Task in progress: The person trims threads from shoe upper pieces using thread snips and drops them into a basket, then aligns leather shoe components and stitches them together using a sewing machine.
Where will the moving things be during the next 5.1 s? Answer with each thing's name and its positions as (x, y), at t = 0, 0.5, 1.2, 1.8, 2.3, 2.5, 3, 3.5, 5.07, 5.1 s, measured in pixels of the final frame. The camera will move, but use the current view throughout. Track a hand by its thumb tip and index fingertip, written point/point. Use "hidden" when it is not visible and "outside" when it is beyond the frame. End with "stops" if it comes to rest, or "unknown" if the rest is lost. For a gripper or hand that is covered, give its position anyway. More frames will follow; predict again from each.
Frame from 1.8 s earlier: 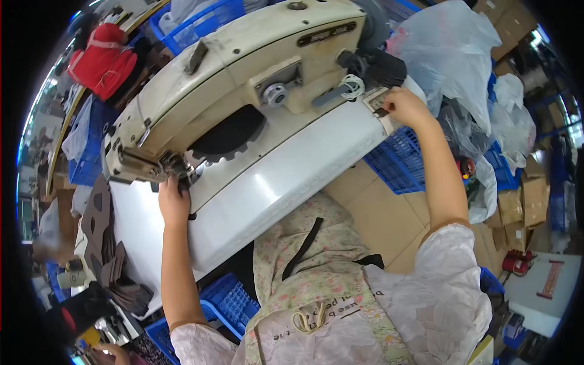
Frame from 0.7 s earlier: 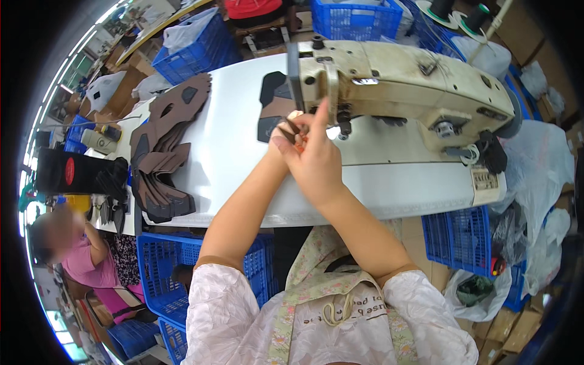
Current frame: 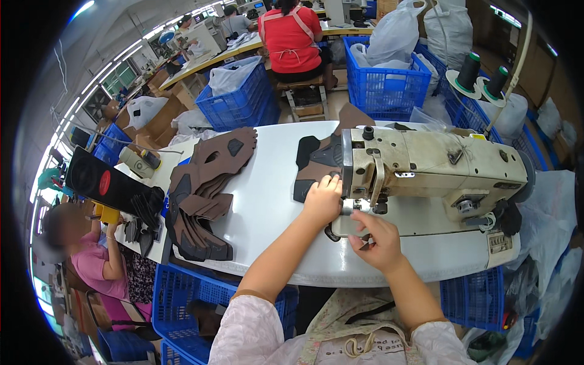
orange thread snips: (366, 242) (343, 243) (324, 223) (324, 221) (342, 240) (339, 240) (336, 258) (309, 273) (225, 294) (225, 294)
brown and black shoe upper: (318, 162) (297, 157) (296, 163) (298, 162) (292, 160) (319, 126) (230, 198) (233, 242) (203, 239) (203, 239)
left hand: (336, 203)/(337, 190) (305, 203)/(302, 183) (308, 202)/(300, 187) (305, 204)/(300, 186) (318, 185)/(320, 174) (293, 140)/(296, 137) (194, 222)/(202, 202) (221, 287)/(225, 268) (216, 210)/(220, 209) (216, 209)/(220, 209)
right hand: (351, 237)/(356, 217) (332, 224)/(331, 224) (324, 201)/(315, 207) (323, 197)/(317, 202) (345, 224)/(326, 227) (339, 229)/(321, 231) (337, 257)/(318, 249) (310, 281)/(304, 269) (244, 296)/(223, 291) (244, 296)/(222, 291)

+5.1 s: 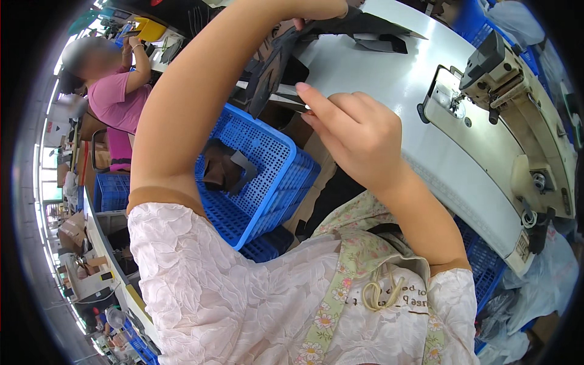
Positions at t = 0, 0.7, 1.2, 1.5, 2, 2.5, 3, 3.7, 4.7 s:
orange thread snips: (299, 103) (311, 116) (368, 139) (373, 162) (384, 164) (406, 159) (456, 187) (519, 246) (522, 248)
brown and black shoe upper: (287, 41) (299, 26) (123, 121) (99, 219) (208, 258) hidden hidden hidden hidden
brown and black shoe upper: outside outside outside outside outside (277, 4) outside (494, 103) (506, 133)
small black leather patch: hidden hidden hidden hidden hidden hidden hidden (539, 238) (546, 227)
left hand: (330, 11)/(328, 19) (326, 2)/(326, 5) (94, 66)/(89, 30) (72, 236)/(76, 234) (227, 259)/(228, 260) (243, 42)/(256, 22) outside (349, 104)/(374, 93) (377, 109)/(388, 100)
right hand: (320, 118)/(303, 93) (315, 128)/(313, 102) (363, 155)/(369, 119) (371, 171)/(375, 143) (377, 175)/(380, 148) (394, 169)/(400, 143) (439, 192)/(450, 175) (512, 249)/(517, 238) (541, 223)/(545, 231)

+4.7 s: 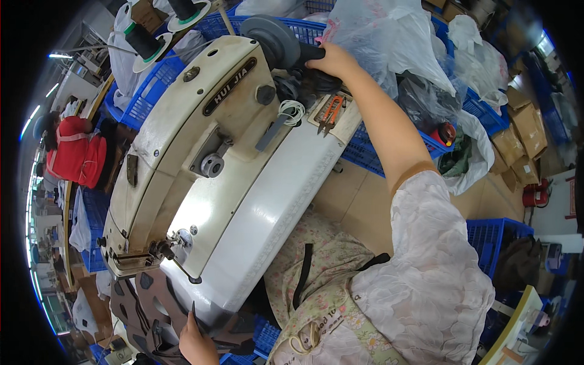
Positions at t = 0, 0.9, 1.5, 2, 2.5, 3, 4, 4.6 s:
brown and black shoe upper: (164, 315) (227, 292) (229, 288) (235, 278) (238, 272) (241, 275) (231, 271) (233, 271)
small black leather patch: (312, 54) (303, 255) (289, 216) (247, 237) (207, 238) (210, 241) (201, 235) (200, 234)
left hand: (196, 326)/(189, 314) (208, 272)/(195, 254) (210, 302)/(197, 272) (212, 286)/(204, 259) (216, 280)/(210, 256) (218, 281)/(206, 256) (207, 275)/(198, 247) (206, 271)/(197, 246)
right hand: (307, 66)/(319, 52) (321, 266)/(281, 252) (291, 221)/(279, 215) (246, 259)/(228, 223) (216, 251)/(211, 236) (222, 251)/(211, 241) (209, 239)/(200, 235) (212, 239)/(200, 234)

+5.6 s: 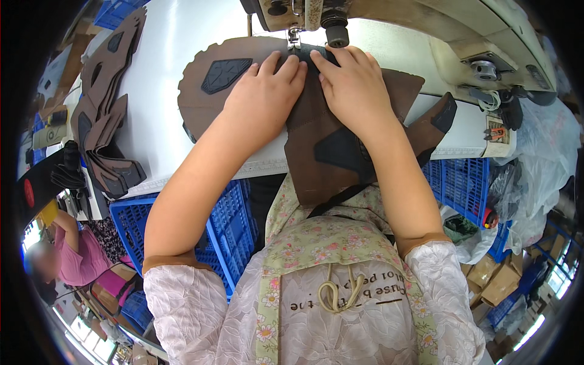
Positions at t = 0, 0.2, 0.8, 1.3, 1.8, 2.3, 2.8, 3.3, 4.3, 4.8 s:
brown and black shoe upper: (313, 128) (312, 124) (312, 122) (308, 119) (306, 112) (296, 105) (284, 94) (292, 93) (286, 87) (287, 82)
left hand: (275, 96)/(301, 62) (274, 96)/(301, 62) (272, 98)/(298, 64) (262, 99)/(286, 70) (263, 89)/(287, 63) (251, 79)/(279, 54) (246, 63)/(274, 43) (266, 91)/(283, 66) (263, 77)/(279, 54) (267, 96)/(272, 73)
right hand: (324, 77)/(317, 55) (323, 78)/(317, 55) (332, 78)/(321, 58) (332, 81)/(319, 59) (336, 78)/(323, 60) (337, 80)/(325, 66) (319, 83)/(310, 66) (323, 94)/(317, 75) (303, 88)/(307, 65) (304, 95)/(306, 72)

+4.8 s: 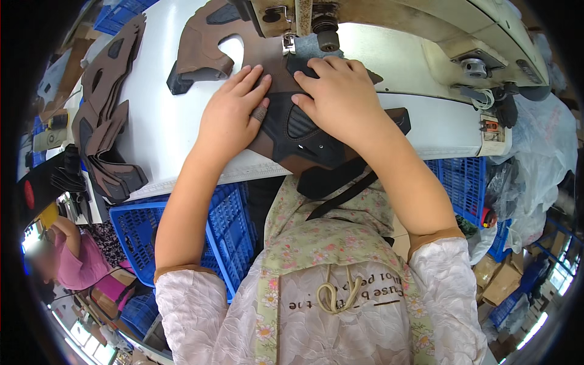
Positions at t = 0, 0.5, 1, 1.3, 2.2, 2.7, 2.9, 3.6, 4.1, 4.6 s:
brown and black shoe upper: (283, 87) (289, 83) (295, 79) (296, 76) (280, 81) (279, 81) (277, 81) (285, 77) (284, 73) (282, 65)
left hand: (264, 101)/(269, 78) (279, 95)/(277, 71) unknown
right hand: (300, 99)/(302, 77) (306, 89)/(310, 65) (309, 75)/(309, 54) (309, 75)/(307, 51) (292, 87)/(309, 65) (285, 96)/(305, 72) (284, 96)/(305, 72) (300, 102)/(309, 69) (300, 107)/(307, 65) (293, 93)/(303, 55)

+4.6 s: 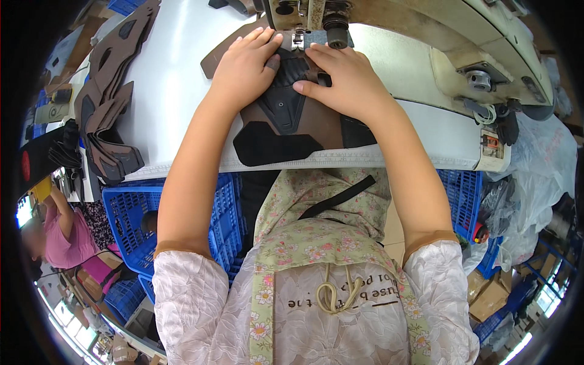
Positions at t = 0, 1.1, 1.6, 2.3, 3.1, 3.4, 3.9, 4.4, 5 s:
brown and black shoe upper: (290, 60) (274, 56) (269, 55) (268, 56) (263, 54) (263, 52) stops
left hand: (273, 56)/(279, 35) (290, 86)/(304, 56) (288, 86)/(302, 68) (285, 88)/(300, 71) (284, 84)/(302, 67) (284, 76)/(300, 61) (286, 68)/(301, 57) stops
right hand: (298, 89)/(312, 52) (324, 67)/(319, 57) (338, 72)/(314, 56) (339, 71)/(309, 53) (342, 75)/(320, 56) (343, 61)/(310, 47) (338, 54)/(309, 43) (338, 55)/(308, 43) (334, 61)/(322, 49)

